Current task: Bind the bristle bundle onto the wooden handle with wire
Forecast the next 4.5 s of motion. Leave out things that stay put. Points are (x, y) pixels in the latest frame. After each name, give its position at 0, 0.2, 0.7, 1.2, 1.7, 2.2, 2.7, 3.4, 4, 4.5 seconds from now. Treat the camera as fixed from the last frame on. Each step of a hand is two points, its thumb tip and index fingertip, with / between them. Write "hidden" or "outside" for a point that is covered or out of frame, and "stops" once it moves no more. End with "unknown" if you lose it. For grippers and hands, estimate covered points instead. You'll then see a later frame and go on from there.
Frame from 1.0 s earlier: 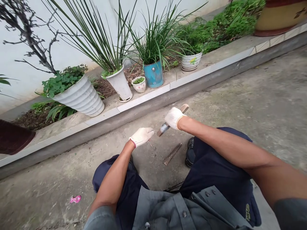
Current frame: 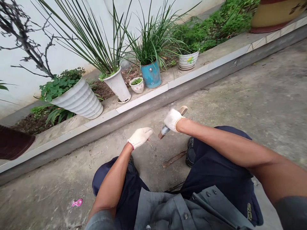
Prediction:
wooden stick with silver wire coil: (170, 125) (169, 133) (156, 115) (171, 136) (156, 117) (170, 137) (156, 114) (162, 136) (163, 122) (156, 125)
thin metal wire: (152, 141) (157, 132) (154, 130) (160, 136) (154, 127) (159, 137) (154, 125) (152, 135) (152, 141) (151, 138)
right hand: (167, 129)/(169, 126) (174, 134)/(173, 132) (161, 121)/(161, 118) (173, 137)/(171, 134) (161, 120)/(162, 119) (176, 137)/(175, 135) (159, 118)/(160, 117) (170, 137)/(168, 135) (165, 123)/(165, 123) (162, 129)/(161, 126)

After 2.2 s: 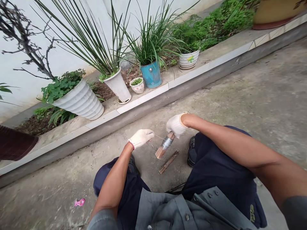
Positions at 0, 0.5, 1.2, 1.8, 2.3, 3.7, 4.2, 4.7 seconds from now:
wooden stick with silver wire coil: (171, 137) (156, 114) (163, 136) (164, 122) (156, 125) (164, 119) (156, 127) (165, 124)
thin metal wire: (159, 137) (154, 126) (152, 136) (153, 142) (152, 139) hidden hidden (152, 141)
right hand: (176, 137)/(175, 135) (160, 119)/(160, 117) (171, 138)/(168, 136) (165, 124)/(166, 123) (162, 129)/(161, 126) (167, 119)/(167, 119) (163, 132)/(160, 129) (168, 124)/(168, 123)

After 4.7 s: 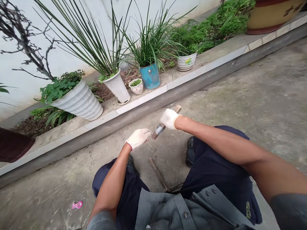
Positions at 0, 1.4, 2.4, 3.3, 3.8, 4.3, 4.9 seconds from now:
wooden stick with silver wire coil: (165, 124) (153, 117) (157, 113) (155, 117) (162, 122) (155, 117) (165, 136)
thin metal wire: (152, 141) (150, 133) (151, 127) (150, 131) (149, 132) (149, 133) (154, 135)
right hand: (167, 124)/(167, 123) (157, 123)/(157, 121) (161, 117)/(162, 114) (159, 121)/(159, 119) (166, 122)/(165, 122) (159, 123)/(158, 119) (173, 136)/(172, 134)

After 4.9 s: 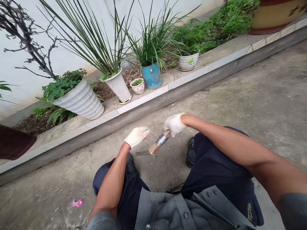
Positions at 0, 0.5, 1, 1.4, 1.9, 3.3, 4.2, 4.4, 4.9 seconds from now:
wooden stick with silver wire coil: (166, 135) (156, 119) (165, 129) (154, 116) (162, 135) (173, 139) (163, 133) (164, 131) (166, 127)
thin metal wire: (154, 134) (150, 129) (152, 133) (147, 126) hidden hidden hidden (159, 139) hidden
left hand: (149, 132)/(149, 136) (150, 129)/(151, 133) (147, 132)/(146, 138) (149, 132)/(150, 137) (151, 141)/(151, 144) (156, 148)/(155, 150) (161, 146)/(159, 151) (161, 145)/(159, 147) (159, 145)/(158, 149)
right hand: (174, 136)/(173, 134) (162, 123)/(161, 120) (172, 129)/(169, 128) (158, 122)/(158, 119) (167, 132)/(166, 131) (174, 138)/(174, 139) (164, 135)/(167, 136) unknown

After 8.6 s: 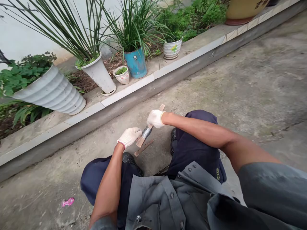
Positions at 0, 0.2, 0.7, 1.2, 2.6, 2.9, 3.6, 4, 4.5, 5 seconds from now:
wooden stick with silver wire coil: (150, 127) hidden (137, 122) (116, 110) (142, 129) stops
plain wooden stick: (143, 148) (143, 148) (142, 144) (142, 141) (137, 148) (136, 147) (143, 142) (146, 136) (146, 130) (159, 140)
right hand: (155, 126)/(154, 127) (157, 130)/(156, 128) (144, 120)/(146, 119) (134, 110)/(139, 107) (151, 134)/(153, 133) (144, 129)/(148, 128) unknown

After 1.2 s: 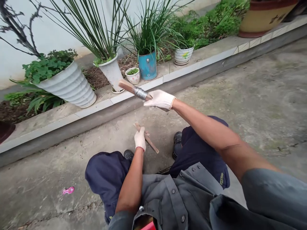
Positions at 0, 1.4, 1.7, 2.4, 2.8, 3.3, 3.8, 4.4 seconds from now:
wooden stick with silver wire coil: (146, 96) (149, 126) (153, 125) stops
plain wooden stick: (146, 138) (140, 122) (140, 129) (146, 144) (157, 136) (158, 129) (167, 143) (169, 118)
thin metal wire: hidden hidden hidden hidden hidden hidden (157, 143) (155, 131)
left hand: (144, 127)/(143, 130) (136, 136)/(136, 140) (135, 136)/(135, 139) (140, 136)/(141, 138) (129, 137)/(135, 134) (150, 139)/(152, 142) (155, 142)/(155, 145) (157, 140)/(157, 138)
right hand: (145, 107)/(149, 104) (155, 134)/(156, 133) (149, 128)/(152, 127) unknown

